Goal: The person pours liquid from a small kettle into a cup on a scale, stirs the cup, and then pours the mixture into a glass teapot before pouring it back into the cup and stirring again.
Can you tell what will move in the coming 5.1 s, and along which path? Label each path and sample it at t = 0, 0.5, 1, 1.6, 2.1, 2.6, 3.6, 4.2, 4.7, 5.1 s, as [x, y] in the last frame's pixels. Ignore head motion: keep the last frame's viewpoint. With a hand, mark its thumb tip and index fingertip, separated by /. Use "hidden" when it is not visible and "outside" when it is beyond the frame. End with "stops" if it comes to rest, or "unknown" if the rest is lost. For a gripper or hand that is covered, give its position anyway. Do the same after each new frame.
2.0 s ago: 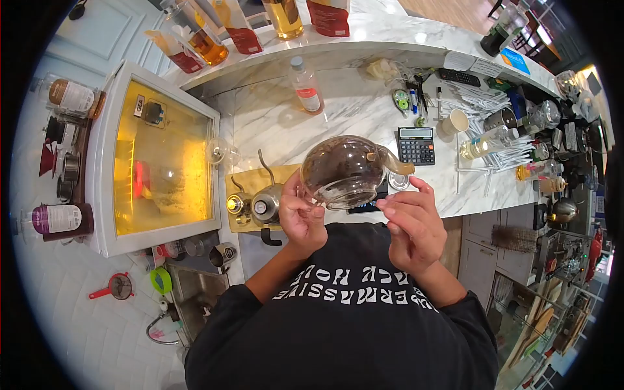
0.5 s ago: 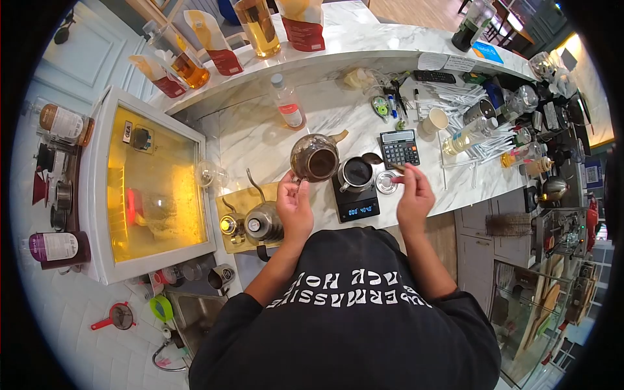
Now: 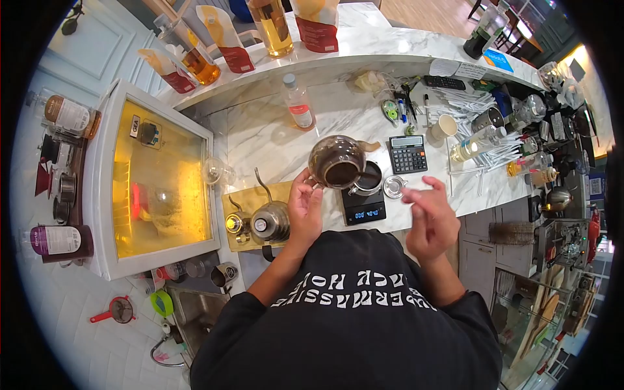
glass teapot: [337, 161] [335, 173] [336, 171] [343, 165] [328, 160] [328, 162] [337, 174] [331, 172] stops
metal spoon: [387, 190] [355, 204] [351, 198] [372, 178] [397, 166] [388, 173] [354, 198] [352, 195] [363, 182] [378, 183]
left hand: [318, 187]/[313, 188] [311, 207]/[304, 202] [317, 205]/[305, 201] [328, 192]/[318, 194] [316, 184]/[308, 189] [315, 186]/[308, 191] [315, 202]/[306, 202] [316, 199]/[304, 203] [321, 194]/[309, 200] [322, 191]/[312, 198]
right hand: [414, 197]/[417, 189] [369, 225]/[369, 217] [367, 218]/[366, 209] [394, 177]/[387, 170] [424, 170]/[418, 164] [405, 183]/[403, 175] [368, 218]/[367, 208] [364, 203]/[362, 193] [382, 178]/[375, 174] [407, 183]/[400, 178]

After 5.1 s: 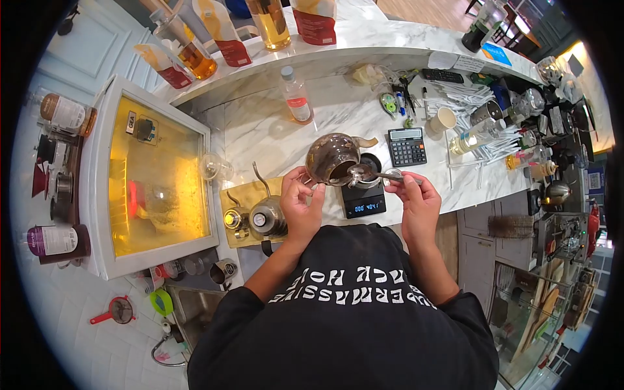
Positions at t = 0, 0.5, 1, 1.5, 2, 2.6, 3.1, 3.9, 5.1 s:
glass teapot: [332, 159] [332, 157] [341, 162] [346, 172] [343, 168] [341, 169] [342, 168] [348, 167] [328, 167]
metal spoon: [378, 175] [389, 174] [381, 187] [372, 196] [366, 194] [361, 197] [368, 195] [371, 184] [404, 155]
left hand: [322, 184]/[311, 191] [321, 180]/[311, 189] [325, 188]/[315, 193] [329, 199]/[317, 202] [326, 196]/[315, 200] [326, 196]/[313, 200] [327, 196]/[314, 200] [335, 193]/[324, 199] [323, 191]/[321, 203]
right hand: [408, 174]/[401, 170] [409, 183]/[409, 175] [403, 204]/[409, 200] [385, 213]/[383, 207] [380, 210]/[378, 204] [375, 211]/[373, 206] [382, 209]/[381, 204] [392, 181]/[384, 176] [416, 164]/[415, 157]

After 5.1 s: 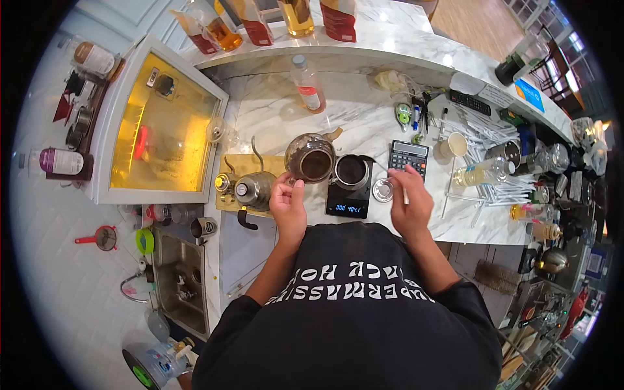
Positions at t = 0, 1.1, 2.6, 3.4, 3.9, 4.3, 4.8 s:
glass teapot: [310, 158] [314, 183] [330, 168] [308, 153] [312, 155] [316, 173] [311, 183]
metal spoon: [379, 166] [338, 209] [360, 182] [375, 167] [353, 170] [342, 198] [334, 210]
left hand: [299, 179]/[294, 189] [303, 215]/[292, 220] [316, 199]/[303, 204] [300, 176]/[295, 185] [301, 181]/[296, 190] [303, 203]/[292, 206] [300, 212]/[288, 215]
right hand: [391, 178]/[390, 171] [356, 222]/[352, 216] [375, 179]/[366, 174] [387, 171]/[386, 162] [384, 183]/[384, 177] [356, 209]/[353, 204] [350, 221]/[350, 216]

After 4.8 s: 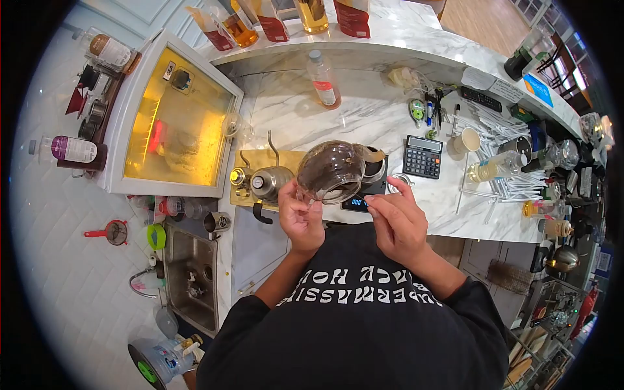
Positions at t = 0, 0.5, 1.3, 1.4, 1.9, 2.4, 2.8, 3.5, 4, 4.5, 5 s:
glass teapot: [331, 171] [325, 176] [338, 163] [335, 156] [328, 143] [327, 149] [324, 169] [321, 168] [321, 167] [322, 167] [333, 163]
metal spoon: [355, 195] [349, 202] [369, 168] [372, 163] [395, 153] [387, 160] [351, 190] [346, 190] [343, 192] [347, 189] [362, 166]
left hand: [319, 200]/[307, 204] [313, 206]/[303, 210] [328, 185]/[319, 192] [326, 180]/[318, 186] [319, 164]/[313, 173] [317, 173]/[311, 181] [311, 197]/[300, 201] [308, 198]/[299, 203] [310, 198]/[299, 202] [310, 197]/[299, 203] [322, 187]/[314, 193]
right hand: [371, 207]/[371, 200] [366, 212]/[365, 207] [388, 163]/[381, 161] [393, 158]/[386, 157] [419, 156]/[414, 152] [404, 179]/[405, 169] [366, 204]/[364, 195] [362, 204]/[358, 194] [361, 204]/[357, 195] [363, 203]/[360, 194] [382, 160]/[373, 158]

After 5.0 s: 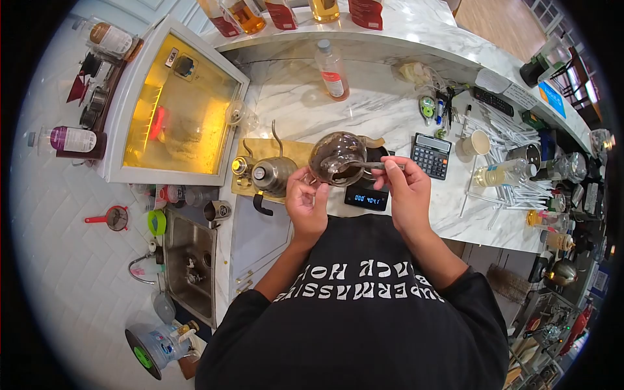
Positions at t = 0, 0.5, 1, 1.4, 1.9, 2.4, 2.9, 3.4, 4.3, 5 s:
glass teapot: [337, 159] [333, 147] [332, 145] [337, 138] [342, 141] [334, 156] [331, 149] [324, 150] [331, 149] [332, 138]
metal spoon: [368, 165] [383, 155] [397, 156] [393, 163] [366, 179] [344, 187] [341, 180] [328, 179] [339, 177] [367, 168]
left hand: [325, 184]/[316, 190] [322, 169]/[316, 178] [318, 165]/[313, 175] [322, 158]/[315, 169] [322, 164]/[312, 170] [312, 181]/[300, 180] [308, 173]/[296, 173] [302, 173]/[290, 173] [309, 172]/[296, 173] [317, 160]/[305, 165]
right hand: [388, 160]/[379, 157] [414, 155]/[406, 152] [408, 169]/[408, 159] [401, 180]/[401, 168] [392, 206]/[394, 197] [357, 205]/[354, 195] [353, 201]/[348, 190] [343, 199]/[337, 189] [354, 190]/[352, 179] [398, 176]/[393, 170]

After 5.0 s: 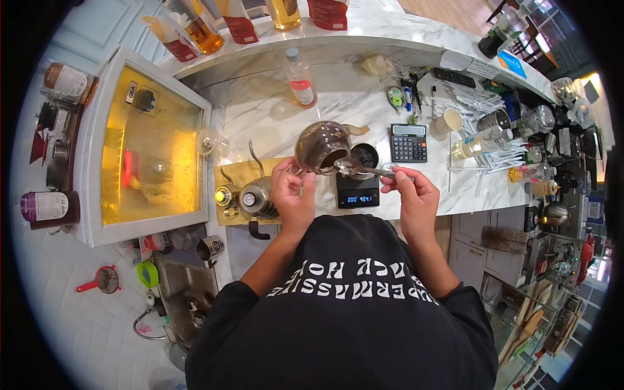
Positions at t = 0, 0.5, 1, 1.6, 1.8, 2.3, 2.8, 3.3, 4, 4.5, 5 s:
glass teapot: [324, 147] [317, 148] [316, 144] [325, 148] [327, 139] [347, 101] [349, 111] [344, 112] stops
metal spoon: [368, 170] [391, 155] [386, 157] [351, 164] [346, 158] [365, 92] [364, 99] [353, 99] stops
left hand: [313, 173]/[302, 181] [306, 172]/[297, 181] [305, 167]/[296, 177] [311, 167]/[302, 178] [311, 157]/[304, 167] [330, 107]/[327, 118] [335, 112]/[333, 122] [330, 113]/[328, 122] [318, 152]/[312, 149] [332, 212]/[329, 210] [341, 252]/[338, 249]
right hand: [399, 170]/[392, 166] [413, 163]/[410, 158] [397, 174]/[397, 164] [349, 174]/[355, 158] [373, 175]/[381, 155] [426, 164]/[423, 152] [417, 166]/[411, 157] [429, 180]/[422, 169] [414, 186]/[409, 174] [412, 198]/[406, 185] [398, 222]/[390, 213]

